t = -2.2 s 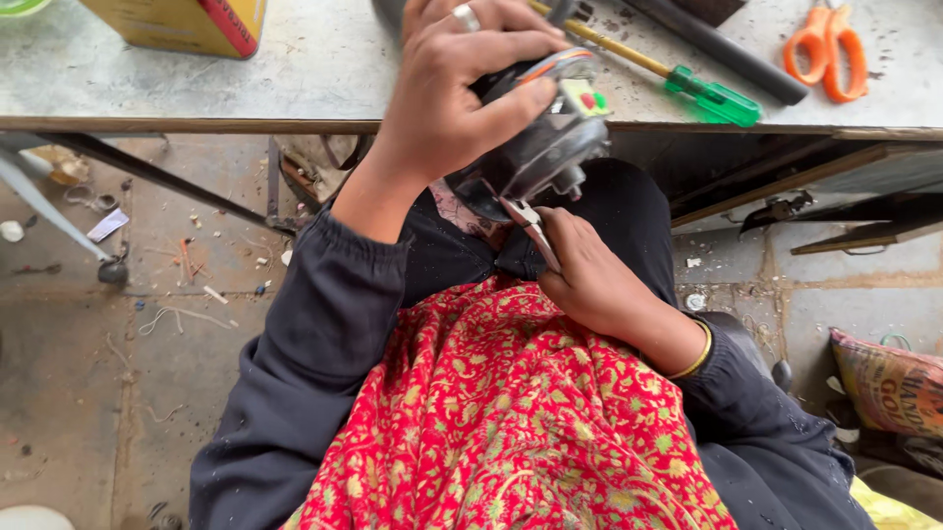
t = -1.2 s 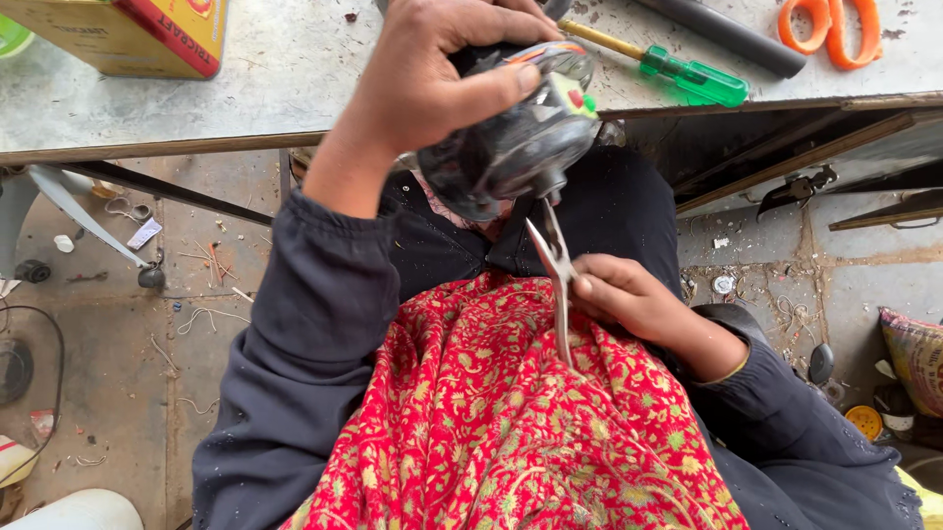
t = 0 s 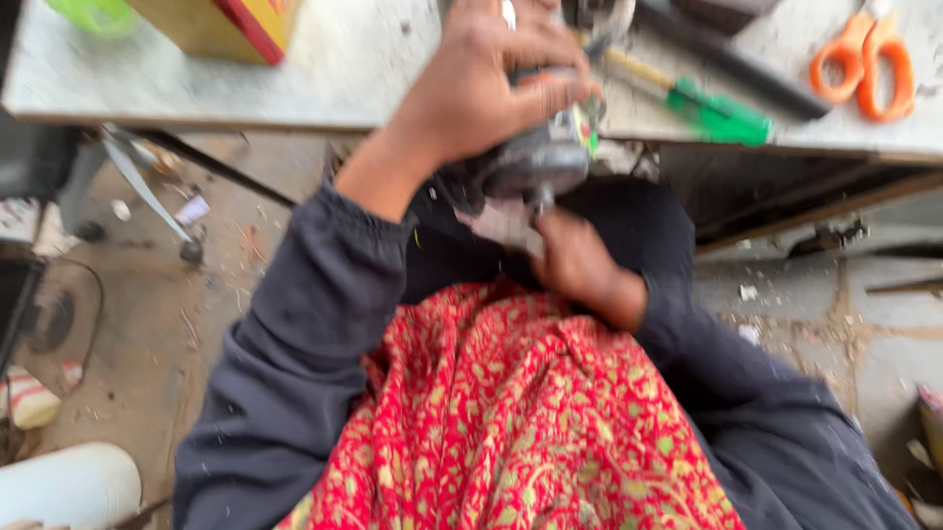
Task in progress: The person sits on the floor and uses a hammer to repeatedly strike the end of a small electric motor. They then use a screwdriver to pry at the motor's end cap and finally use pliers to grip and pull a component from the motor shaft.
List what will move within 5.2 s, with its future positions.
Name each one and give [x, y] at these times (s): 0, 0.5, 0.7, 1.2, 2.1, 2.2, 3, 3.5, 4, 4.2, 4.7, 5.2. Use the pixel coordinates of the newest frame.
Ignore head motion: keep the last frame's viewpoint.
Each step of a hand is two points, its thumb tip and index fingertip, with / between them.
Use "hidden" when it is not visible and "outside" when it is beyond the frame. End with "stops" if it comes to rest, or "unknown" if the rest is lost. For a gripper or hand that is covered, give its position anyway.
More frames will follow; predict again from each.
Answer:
black electric motor: [519, 110] [515, 109] [511, 99] [512, 106] [514, 103] [518, 94] [513, 107] [515, 99] [523, 92] [524, 90] outside outside
metal long-nose pliers: [516, 233] [537, 320] [509, 232] [560, 293] [486, 249] [492, 303] [532, 297] [503, 243] [537, 270] [538, 273] [602, 230] outside
left hand: [581, 94]/[577, 73] [572, 106]/[573, 83] [577, 105]/[574, 83] [571, 103]/[568, 79] [576, 92]/[575, 68] [576, 94]/[572, 69] [572, 98]/[566, 76] [572, 92]/[565, 76] [551, 29]/[550, 17] [541, 4]/outside outside outside
right hand: [525, 252]/[529, 229] [525, 292]/[526, 265] [528, 251]/[537, 228] [533, 271]/[543, 255] [501, 261]/[507, 235] [499, 286]/[498, 248] [515, 266]/[529, 245] [507, 263]/[520, 245] [539, 302]/[532, 276] [540, 305]/[530, 283] [586, 267]/[568, 225] [686, 47]/outside

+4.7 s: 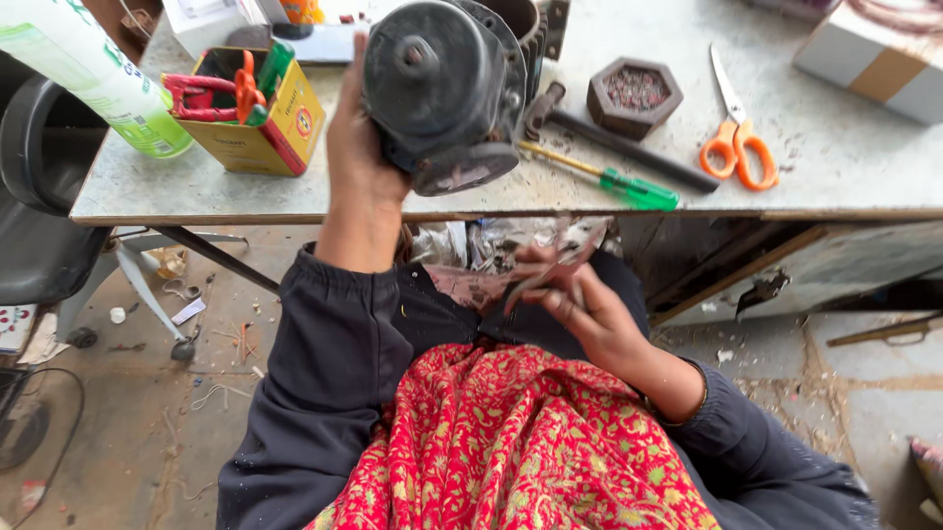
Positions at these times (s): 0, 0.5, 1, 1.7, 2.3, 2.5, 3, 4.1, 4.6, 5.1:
black electric motor: [439, 91] [489, 48] [511, 71] [538, 81] [557, 79] [552, 87] [565, 84] [626, 86] [633, 77] [592, 85]
metal long-nose pliers: [557, 269] [607, 104] [592, 109] [765, 87] [773, 4] outside outside outside [776, 5] [812, 29]
left hand: [357, 50]/[398, 36] [493, 83]/[407, 1] [533, 11]/outside [593, 21]/outside [611, 46]/outside [609, 43]/outside [606, 47]/outside [707, 39]/outside [703, 32]/outside [648, 24]/outside
right hand: [548, 298]/[531, 267] [584, 140]/[573, 85] [577, 143]/[555, 104] [753, 163]/[799, 86] [765, 49]/[745, 42] [896, 5]/outside [916, 1]/outside [823, 24]/outside [779, 59]/outside [799, 82]/outside

